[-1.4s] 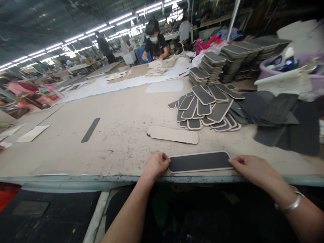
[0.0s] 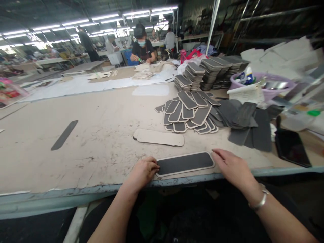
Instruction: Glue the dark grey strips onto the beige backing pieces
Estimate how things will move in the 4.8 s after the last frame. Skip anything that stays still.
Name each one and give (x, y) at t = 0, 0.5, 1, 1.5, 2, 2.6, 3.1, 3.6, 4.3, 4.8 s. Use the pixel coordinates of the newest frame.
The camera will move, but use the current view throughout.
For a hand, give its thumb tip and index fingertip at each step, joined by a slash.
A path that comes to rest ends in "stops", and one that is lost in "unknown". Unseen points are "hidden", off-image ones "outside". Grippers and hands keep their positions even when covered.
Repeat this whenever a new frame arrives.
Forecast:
dark grey strip: (184, 163) (179, 163) (180, 163) (185, 160) (187, 156) (206, 92) stops
beige backing piece: (184, 165) (184, 165) (184, 165) (184, 165) (185, 159) (206, 93) stops
beige backing piece: (159, 138) (159, 138) (159, 138) (159, 138) (159, 138) (159, 138) (160, 137) (169, 151) (186, 159) (182, 162)
left hand: (158, 169)/(160, 171) (158, 168)/(158, 172) (154, 165)/(154, 163) (179, 183)/(174, 156) (157, 155)/(155, 143) (157, 150)/(158, 146) (156, 146)/(158, 142) (156, 148)/(156, 144) (173, 162)/(174, 156) (166, 153)/(167, 152)
right hand: (213, 155)/(210, 151) (181, 180)/(179, 158) (198, 169)/(198, 151) (200, 162)/(200, 147) (200, 149)/(200, 153) (228, 120)/(232, 114) (177, 148)/(174, 135) (189, 150)/(184, 149) (244, 126)/(245, 125) (247, 122)/(247, 122)

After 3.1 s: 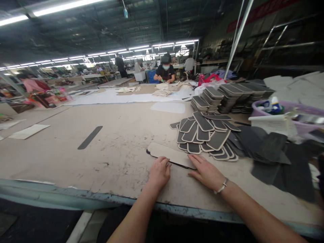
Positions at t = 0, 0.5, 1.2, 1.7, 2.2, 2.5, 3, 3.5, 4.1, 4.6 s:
dark grey strip: (273, 147) (273, 147) (274, 146) (272, 148) (203, 166) (198, 167) (194, 188) (197, 186) stops
beige backing piece: (172, 155) (180, 173) (199, 186) (195, 188) stops
left hand: (169, 164)/(170, 160) (168, 167)/(169, 162) (185, 186)/(186, 179) (178, 174)/(179, 173) (168, 166)/(168, 167) (164, 166)/(163, 168) (164, 181)/(162, 187) (166, 182)/(162, 186) stops
right hand: (189, 171)/(187, 156) (203, 177)/(197, 174) (271, 161)/(272, 160) (274, 159)/(274, 157) (238, 173)/(237, 174) (237, 173)/(236, 174) (226, 189)/(230, 200) stops

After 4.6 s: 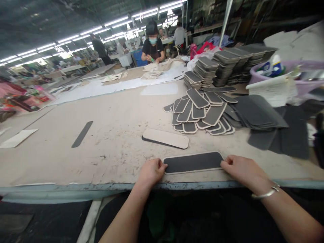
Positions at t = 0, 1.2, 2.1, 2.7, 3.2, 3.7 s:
dark grey strip: (193, 163) (192, 162) (192, 161) (193, 162) (211, 100) (217, 77)
beige backing piece: (193, 164) (193, 164) (193, 164) (193, 164) (209, 100) (214, 76)
left hand: (165, 164)/(161, 168) (165, 164)/(161, 167) (196, 181)/(190, 155) (155, 143)/(155, 140) (162, 146)/(163, 144) (172, 154)/(171, 146)
right hand: (223, 162)/(227, 169) (191, 177)/(188, 156) (209, 166)/(209, 149) (212, 151)/(213, 152) (224, 93)/(228, 92) (222, 64)/(223, 61)

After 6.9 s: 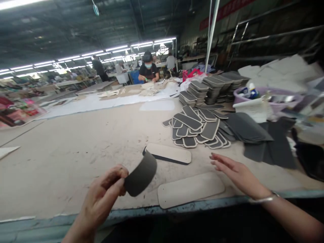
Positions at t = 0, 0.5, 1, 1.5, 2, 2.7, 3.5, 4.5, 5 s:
dark grey strip: (142, 175) (198, 175) (193, 184) (192, 189) (194, 189) (193, 189) (193, 188) (187, 192) (198, 187)
left hand: (125, 180)/(127, 184) (170, 181)/(169, 187) (164, 186)/(160, 189) (162, 189)/(159, 193) (162, 190)/(159, 193) (159, 188)/(158, 186) (162, 190)/(159, 188) (160, 193)/(160, 188) (188, 189)/(179, 170)
right hand: (215, 164)/(210, 155) (229, 156)/(224, 158) (221, 177)/(229, 185) (220, 184)/(230, 192) (220, 185)/(230, 193) unknown

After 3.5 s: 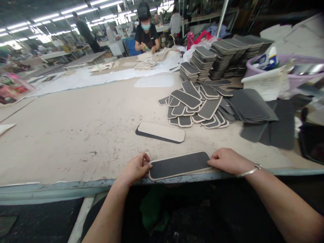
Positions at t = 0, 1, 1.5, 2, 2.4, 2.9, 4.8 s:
dark grey strip: (180, 165) (181, 161) (187, 157) (189, 160) (192, 149) (194, 92) (194, 92)
beige backing piece: (180, 166) (180, 166) (180, 166) (180, 166) (189, 152) (194, 92) (194, 92)
left hand: (151, 165)/(149, 163) (150, 167)/(149, 163) (174, 165)/(168, 148) (182, 178)/(175, 151) (149, 146)/(148, 138) (146, 142)/(148, 139) outside
right hand: (209, 161)/(219, 169) (199, 172)/(196, 152) (199, 173)/(198, 152) (204, 169)/(199, 145) (205, 145)/(205, 147) (196, 101)/(198, 89) unknown

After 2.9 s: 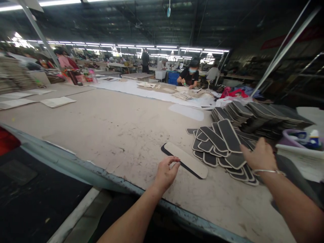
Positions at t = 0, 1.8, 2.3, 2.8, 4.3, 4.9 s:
dark grey strip: hidden outside outside (113, 198) (216, 207) (217, 207)
left hand: (178, 163)/(180, 161) outside outside (90, 211)/(92, 206) (179, 191)/(173, 195) (179, 195)/(174, 196)

